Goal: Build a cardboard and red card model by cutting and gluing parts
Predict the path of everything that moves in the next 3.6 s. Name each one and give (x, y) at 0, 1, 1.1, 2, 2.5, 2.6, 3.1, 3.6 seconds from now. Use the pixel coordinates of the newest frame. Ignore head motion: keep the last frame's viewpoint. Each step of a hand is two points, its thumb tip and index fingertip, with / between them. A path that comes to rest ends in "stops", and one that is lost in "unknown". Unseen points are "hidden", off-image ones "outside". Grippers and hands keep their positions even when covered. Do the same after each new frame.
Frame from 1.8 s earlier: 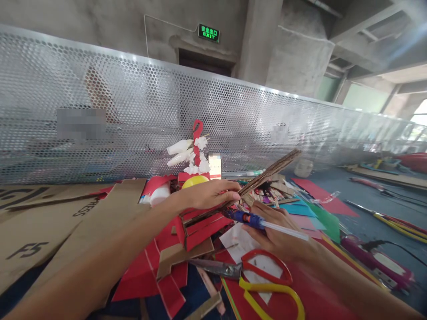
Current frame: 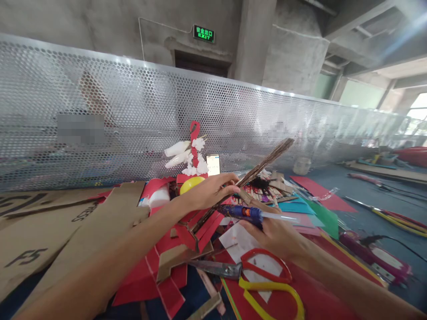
blue hot glue gun: (245, 213) (237, 232) (238, 231) (234, 237) stops
right hand: (242, 221)/(236, 212) (234, 240)/(235, 237) (235, 238)/(237, 237) (231, 249)/(228, 243) (231, 246)/(231, 244) (231, 246)/(228, 241) (233, 250)/(233, 251) (231, 247)/(231, 247)

